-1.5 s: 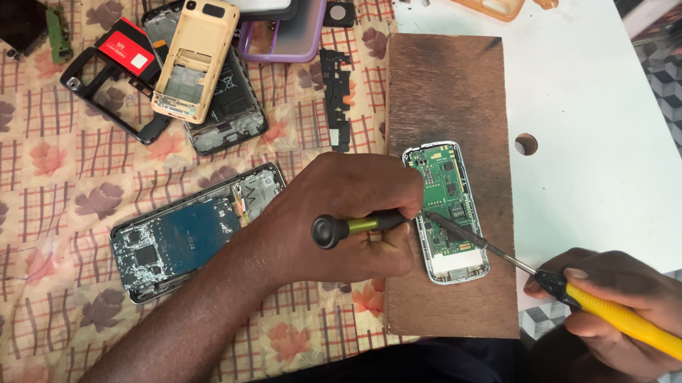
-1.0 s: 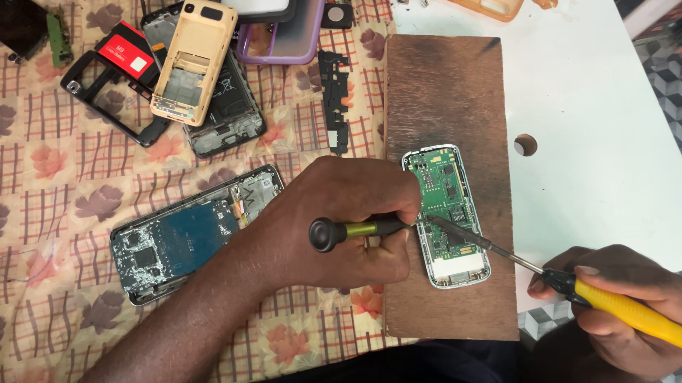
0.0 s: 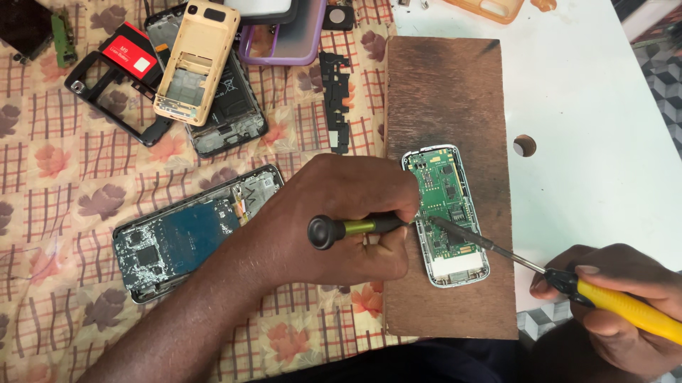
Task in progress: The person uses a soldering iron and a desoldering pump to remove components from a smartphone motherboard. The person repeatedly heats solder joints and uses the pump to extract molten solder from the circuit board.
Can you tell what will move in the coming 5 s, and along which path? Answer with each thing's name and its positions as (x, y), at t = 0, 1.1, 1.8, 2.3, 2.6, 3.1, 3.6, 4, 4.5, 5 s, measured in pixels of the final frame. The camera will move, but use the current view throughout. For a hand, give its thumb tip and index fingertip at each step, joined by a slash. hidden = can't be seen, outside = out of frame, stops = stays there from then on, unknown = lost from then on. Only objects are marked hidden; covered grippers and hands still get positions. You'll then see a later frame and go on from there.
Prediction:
green and black precision screwdriver: (360, 226) (363, 233) (365, 239) stops
left hand: (394, 242)/(382, 221) (399, 249)/(384, 230) (401, 245)/(388, 232) (398, 251)/(388, 232) (402, 249)/(391, 234) (404, 247)/(390, 231) (402, 247)/(392, 232) (413, 248)/(394, 232) (401, 252)/(385, 231) (414, 256)/(385, 233)
right hand: (606, 322)/(586, 269) (605, 316)/(584, 269) (599, 317)/(577, 266) (610, 319)/(588, 272) (603, 313)/(573, 284) (600, 308)/(567, 287) (600, 313)/(565, 290) (605, 315)/(577, 286) (607, 314)/(571, 288) (606, 317)/(579, 273)

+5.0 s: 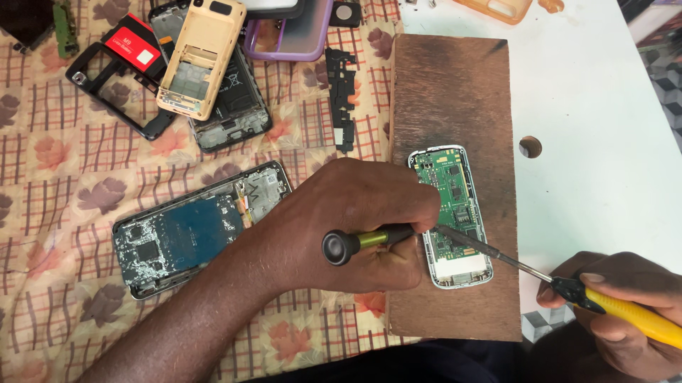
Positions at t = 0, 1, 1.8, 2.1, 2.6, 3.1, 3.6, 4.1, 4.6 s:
yellow-handled soldering iron: (568, 288) (573, 290) (571, 286) (570, 288) (569, 291) (622, 286) (604, 299) (589, 301) (592, 301)
left hand: (423, 256)/(395, 231) (413, 258)/(389, 225) (408, 244)/(397, 226) (408, 241)/(401, 224) (413, 243)/(400, 225) (416, 245)/(399, 227) stops
right hand: (612, 319)/(585, 275) (610, 315)/(579, 287) (613, 315)/(589, 278) (612, 317)/(591, 272) (586, 300)/(570, 283) (678, 319)/(647, 298) (665, 321)/(631, 292) (652, 323)/(621, 288) (645, 312)/(602, 292)

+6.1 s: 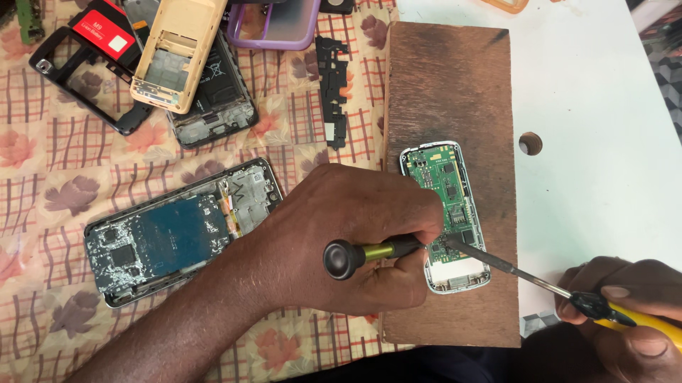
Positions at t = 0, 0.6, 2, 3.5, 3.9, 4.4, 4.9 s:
left hand: (418, 268)/(404, 243) (422, 268)/(403, 247) (424, 264)/(397, 247) (415, 257)/(399, 244) (418, 270)/(392, 245) stops
right hand: (646, 332)/(615, 292) (637, 334)/(607, 292) (652, 330)/(618, 290) (642, 323)/(611, 301) (643, 330)/(611, 298) (647, 338)/(624, 299) (638, 350)/(618, 311)

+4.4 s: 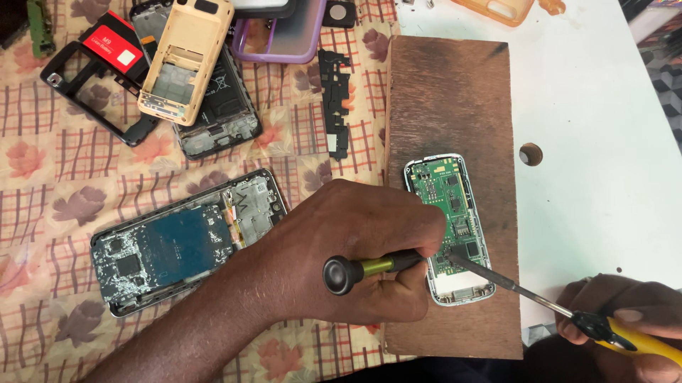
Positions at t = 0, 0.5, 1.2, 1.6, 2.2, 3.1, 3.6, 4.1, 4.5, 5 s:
green and black precision screwdriver: (377, 265) (376, 265) (352, 223) (374, 233) (389, 260) stops
yellow-handled soldering iron: (585, 322) (583, 322) (605, 311) (601, 319) (601, 316) stops
left hand: (417, 282)/(392, 256) (419, 280)/(389, 259) (434, 211)/(415, 189) (446, 235)/(430, 218) (438, 279)/(438, 254) (447, 265)/(434, 247) (442, 263)/(431, 248) (443, 264)/(430, 251) (446, 267)/(429, 251) (439, 261)/(424, 250)
right hand: (648, 347)/(625, 308) (639, 359)/(619, 320) (647, 313)/(608, 324) (648, 322)/(613, 319) (653, 341)/(630, 320) (655, 354)/(629, 329) (667, 348)/(635, 324) (655, 348)/(629, 320) (653, 338)/(625, 322) (660, 355)/(635, 321)

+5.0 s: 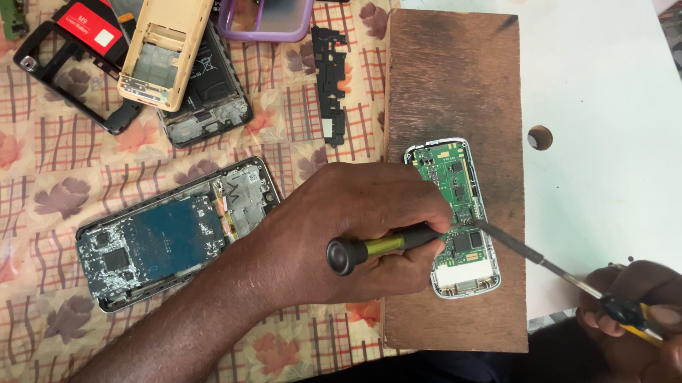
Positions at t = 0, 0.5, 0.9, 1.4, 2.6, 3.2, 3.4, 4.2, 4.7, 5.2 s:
left hand: (439, 249)/(423, 238) (438, 254)/(421, 240) (443, 255)/(424, 240) (439, 254)/(422, 240) (441, 260)/(425, 243) (440, 267)/(425, 246) (446, 264)/(422, 249) (437, 265)/(420, 246) (443, 269)/(425, 247) (438, 270)/(420, 248)
right hand: (668, 341)/(642, 307) (671, 331)/(643, 304) (666, 344)/(634, 321) (674, 338)/(633, 310) (649, 348)/(618, 344) (647, 321)/(616, 329) (645, 316)/(610, 337) (672, 328)/(627, 313) (621, 313)/(584, 327) (671, 343)/(637, 318)

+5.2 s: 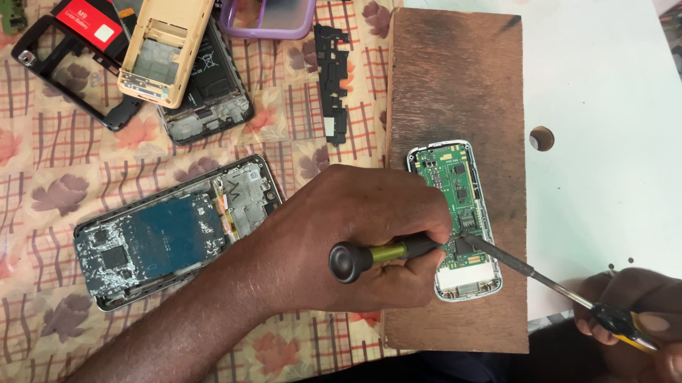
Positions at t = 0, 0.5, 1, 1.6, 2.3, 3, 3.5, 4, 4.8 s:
green and black precision screwdriver: (389, 253) (383, 254) (385, 255) (384, 255) (412, 234) (395, 240) (403, 242) (394, 243) (387, 236)
yellow-handled soldering iron: (603, 314) (600, 310) (599, 310) (599, 314) (599, 313) (598, 312) (590, 312) (579, 311) (588, 315)
left hand: (437, 271)/(419, 249) (434, 271)/(411, 253) (430, 269)/(405, 254) (425, 277)/(428, 257) (449, 268)/(457, 241) (430, 269)/(455, 249) (450, 275)/(459, 256) (435, 272)/(466, 252) (433, 266)/(446, 232)
right hand: (666, 344)/(634, 319) (670, 340)/(626, 310) (671, 336)/(631, 310) (660, 336)/(604, 326) (640, 330)/(603, 318) (641, 329)/(602, 316) (630, 315)/(594, 305) (628, 319)/(591, 306) (643, 336)/(603, 317)

